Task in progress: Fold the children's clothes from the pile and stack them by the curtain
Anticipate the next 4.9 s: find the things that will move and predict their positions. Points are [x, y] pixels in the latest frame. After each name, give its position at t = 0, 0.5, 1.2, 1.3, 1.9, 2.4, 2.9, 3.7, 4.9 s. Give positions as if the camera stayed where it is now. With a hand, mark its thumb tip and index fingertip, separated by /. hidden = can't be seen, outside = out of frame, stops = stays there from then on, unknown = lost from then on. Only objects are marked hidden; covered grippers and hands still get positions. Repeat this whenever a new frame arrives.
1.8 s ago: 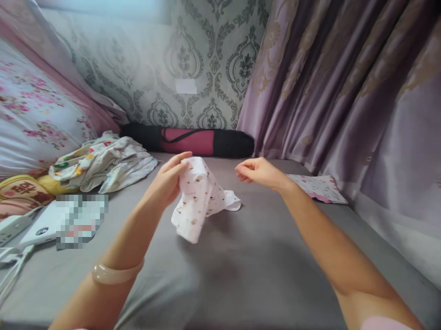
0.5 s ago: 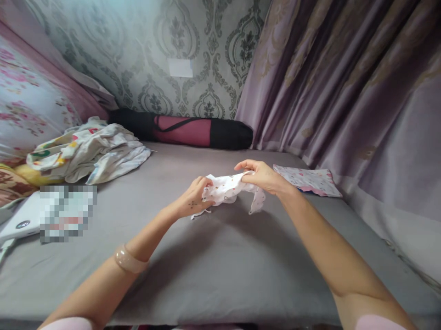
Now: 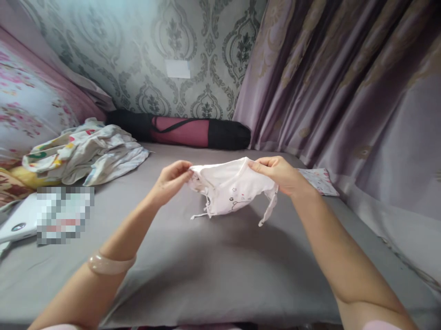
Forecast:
white patterned baby shirt: [229, 186] [217, 219] [216, 220] [216, 221] [213, 192] [218, 192] [227, 168] [228, 163] [211, 236]
left hand: [196, 173]/[195, 171] [197, 196]/[197, 189] [199, 192]/[199, 193] [199, 192]/[199, 193] [190, 150]/[190, 152] [177, 154]/[178, 151] [196, 147]/[196, 149] [203, 141]/[202, 143] [191, 177]/[189, 181]
right hand: [247, 164]/[247, 173] [242, 182]/[242, 186] [244, 184]/[243, 185] [244, 184]/[243, 184] [258, 160]/[254, 160] [266, 158]/[260, 162] [254, 159]/[249, 162] [258, 137]/[254, 141] [241, 178]/[238, 182]

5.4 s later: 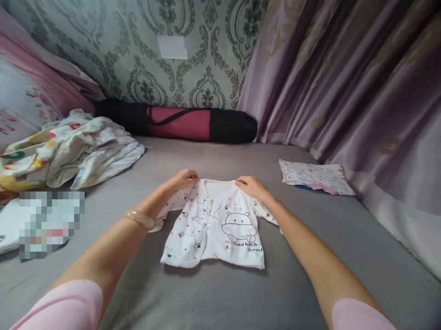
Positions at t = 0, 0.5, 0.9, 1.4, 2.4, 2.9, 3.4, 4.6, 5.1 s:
white patterned baby shirt: [216, 223] [213, 203] [215, 201] [213, 199] [215, 199] [212, 200] [215, 202] [211, 202] [208, 198]
left hand: [199, 180]/[199, 183] [197, 168]/[197, 171] [203, 169]/[204, 168] [238, 184]/[237, 177] [242, 187]/[239, 177] [243, 187]/[239, 177] [242, 187]/[239, 176] [168, 199]/[165, 194] [154, 175]/[162, 168]
right hand: [237, 182]/[234, 184] [231, 171]/[234, 173] [251, 164]/[250, 181] [256, 183]/[259, 184] [278, 190]/[278, 187] [267, 181]/[262, 179] [256, 187]/[258, 188] [268, 183]/[268, 185] [193, 172]/[190, 169]

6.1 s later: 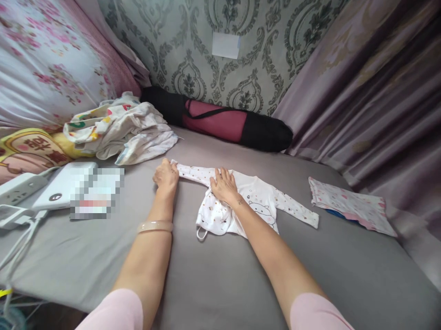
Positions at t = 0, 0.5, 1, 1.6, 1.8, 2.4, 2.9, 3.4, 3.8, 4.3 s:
white patterned baby shirt: [234, 203] [236, 203] [239, 207] [239, 202] [239, 204] [245, 208] [246, 207] [248, 208] [240, 206] [239, 204]
left hand: [175, 164]/[172, 165] [194, 173]/[198, 172] [216, 178]/[218, 179] [230, 217]/[227, 213] [228, 222]/[225, 214] [231, 208]/[231, 209] [247, 214]/[248, 215] [248, 237]/[240, 241] [224, 214]/[225, 220] [221, 219]/[223, 224]
right hand: [212, 178]/[217, 169] [212, 177]/[216, 169] [242, 203]/[244, 209] [242, 228]/[239, 228] [247, 222]/[244, 223] [257, 203]/[255, 202] [254, 202]/[252, 201] [241, 219]/[240, 217] [248, 190]/[244, 191] [237, 192]/[236, 191]

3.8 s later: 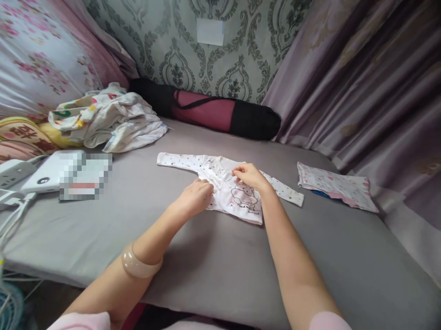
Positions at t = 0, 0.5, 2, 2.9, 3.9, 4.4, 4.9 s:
left hand: [209, 193]/[210, 199] [206, 198]/[209, 203] [210, 208]/[214, 203] [195, 201]/[189, 202] [231, 176]/[229, 177] [225, 174]/[224, 175] [223, 173]/[223, 171]
right hand: [234, 172]/[231, 174] [224, 176]/[224, 175] [224, 159]/[225, 160] [225, 153]/[222, 153] [261, 172]/[259, 173] [252, 172]/[248, 172] [244, 178]/[244, 171]

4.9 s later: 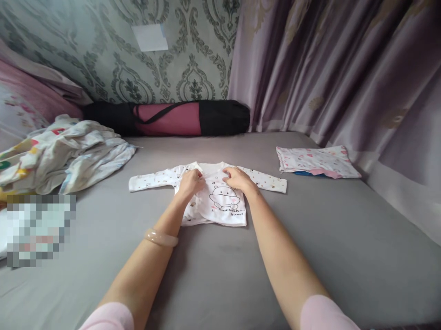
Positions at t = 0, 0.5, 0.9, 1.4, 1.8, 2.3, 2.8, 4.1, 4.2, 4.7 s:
left hand: [201, 180]/[202, 178] [206, 174]/[206, 179] [204, 176]/[204, 169] [210, 177]/[205, 169] [210, 211]/[216, 199] [199, 213]/[210, 205] [242, 232]/[242, 234] [264, 244]/[254, 219] [269, 254]/[258, 224] [243, 263]/[243, 254]
right hand: [224, 179]/[223, 172] [224, 178]/[224, 172] [220, 173]/[222, 165] [219, 170]/[223, 164] [225, 204]/[226, 188] [219, 257]/[214, 229] [250, 187]/[245, 186] [240, 185]/[235, 183] [224, 196]/[222, 185] [220, 204]/[218, 189]

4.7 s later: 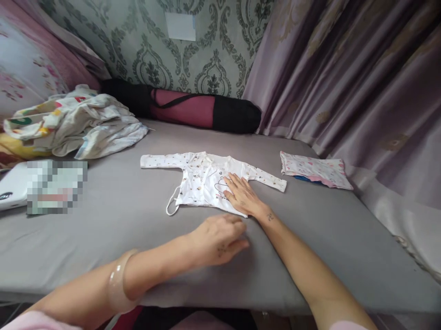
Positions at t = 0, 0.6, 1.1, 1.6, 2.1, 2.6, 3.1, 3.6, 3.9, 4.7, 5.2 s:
white patterned baby shirt: [216, 182] [213, 182] [214, 181] [214, 182] [215, 181] [214, 180] [215, 176] [215, 173] [214, 172] [214, 180] [214, 180]
left hand: [245, 241]/[243, 235] [177, 201]/[168, 207] [150, 194]/[145, 198] [191, 159]/[189, 148] [186, 193]/[176, 202] [188, 188]/[177, 191] [190, 191]/[188, 181] [189, 179]/[187, 181] [187, 177]/[185, 180] [184, 190]/[185, 191] [193, 198]/[199, 195]
right hand: [225, 193]/[224, 179] [224, 193]/[216, 186] [224, 192]/[216, 186] [224, 193]/[216, 187] [245, 196]/[255, 208] [237, 200]/[247, 201] [241, 203]/[242, 197] [241, 185]/[242, 182] [244, 182]/[243, 183] [235, 192]/[228, 191] [217, 205]/[205, 199]

